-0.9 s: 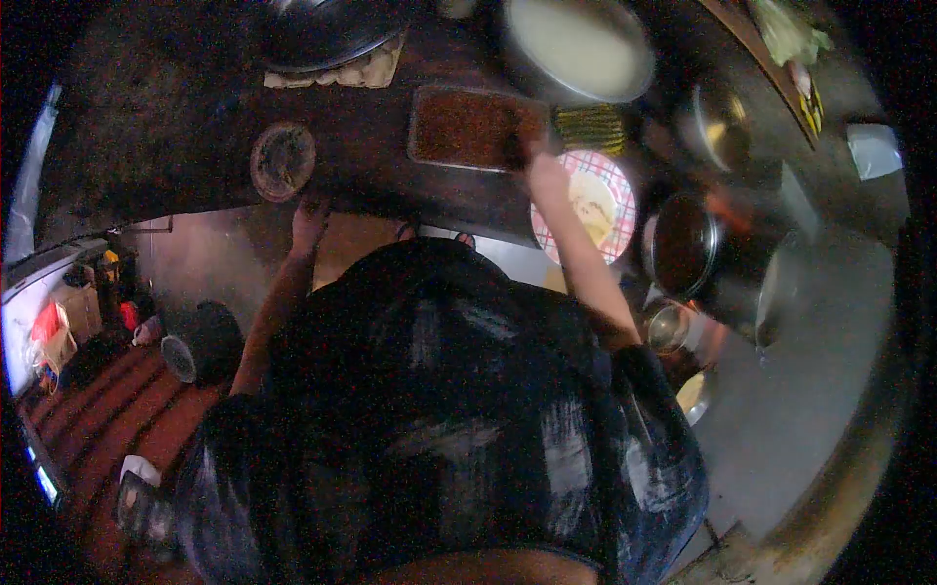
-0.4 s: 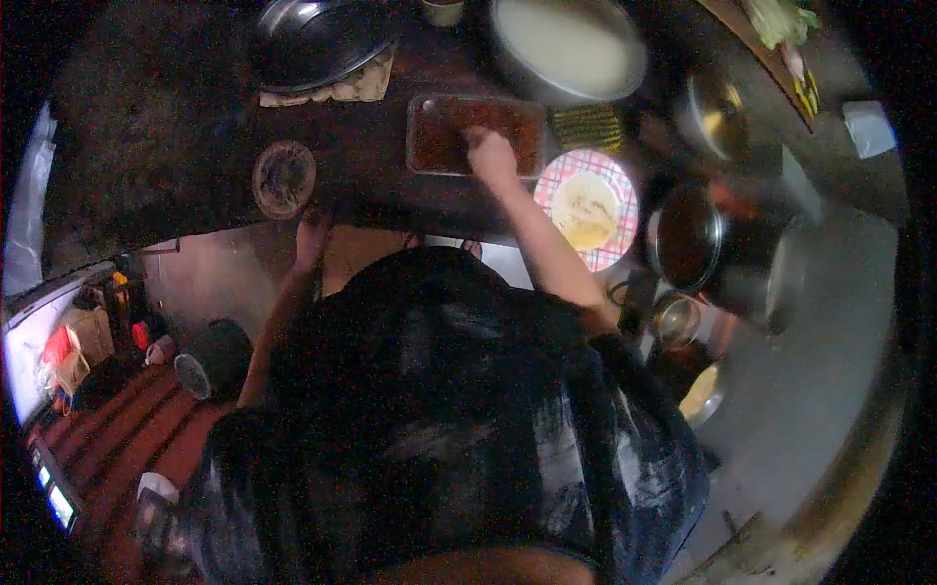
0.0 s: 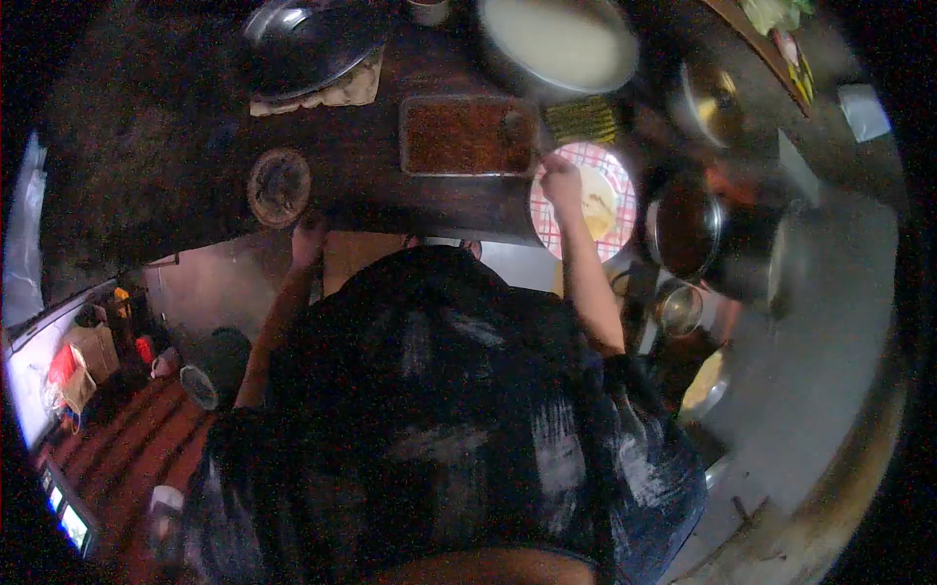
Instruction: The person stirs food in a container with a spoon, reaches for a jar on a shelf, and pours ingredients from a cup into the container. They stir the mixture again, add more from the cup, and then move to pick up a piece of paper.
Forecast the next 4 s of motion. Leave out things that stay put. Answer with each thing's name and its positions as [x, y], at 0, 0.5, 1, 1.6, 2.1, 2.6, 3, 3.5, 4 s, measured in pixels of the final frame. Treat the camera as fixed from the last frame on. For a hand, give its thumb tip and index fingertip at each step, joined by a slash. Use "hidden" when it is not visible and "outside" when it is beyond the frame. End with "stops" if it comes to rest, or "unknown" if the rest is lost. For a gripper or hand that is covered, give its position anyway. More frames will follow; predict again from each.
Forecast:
metal spoon: [527, 140] [459, 147] [522, 163] [437, 162] [494, 169] [515, 163] [503, 161] [527, 166] [598, 218]
left hand: [325, 214]/[318, 215] [314, 216]/[313, 219] [310, 220]/[311, 221] [303, 218]/[302, 214] [306, 213]/[306, 209] [297, 226]/[296, 215] [299, 224]/[302, 213] [314, 226]/[315, 227] [327, 267]/[329, 261]
right hand: [546, 163]/[545, 153] [484, 170]/[474, 168] [557, 194]/[541, 176] [467, 174]/[456, 174] [530, 199]/[518, 187] [525, 190]/[527, 188] [507, 204]/[509, 198] [520, 201]/[522, 192] [598, 251]/[606, 237]

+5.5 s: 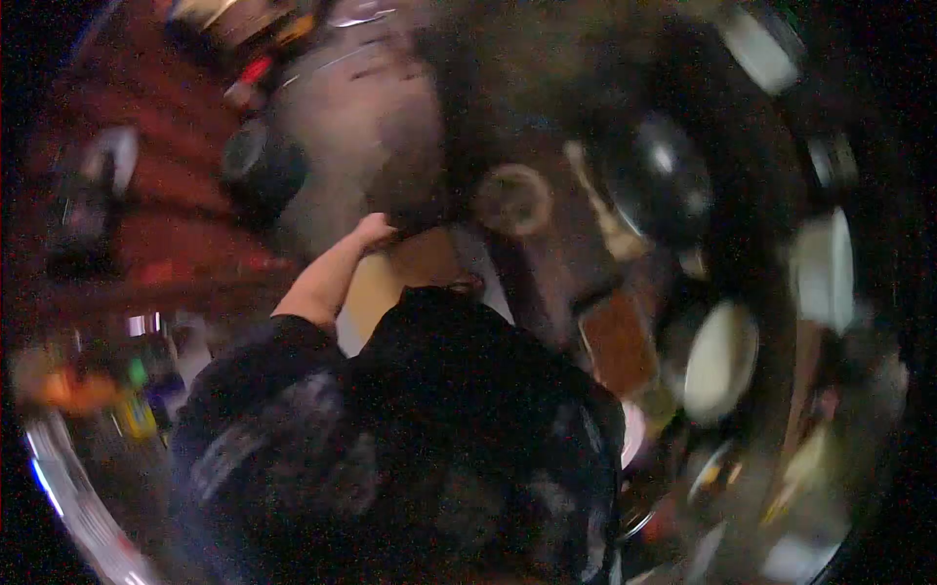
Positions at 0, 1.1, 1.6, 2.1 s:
flat rectangular translucent lid: hidden [223, 394] [239, 398] [480, 279]
left hand: [396, 226]/[389, 227] [226, 433]/[232, 424] [263, 416]/[268, 411] [384, 304]/[394, 294]
right hand: [592, 378]/[606, 370] [400, 358]/[398, 348] [370, 373]/[374, 364] [567, 315]/[551, 302]

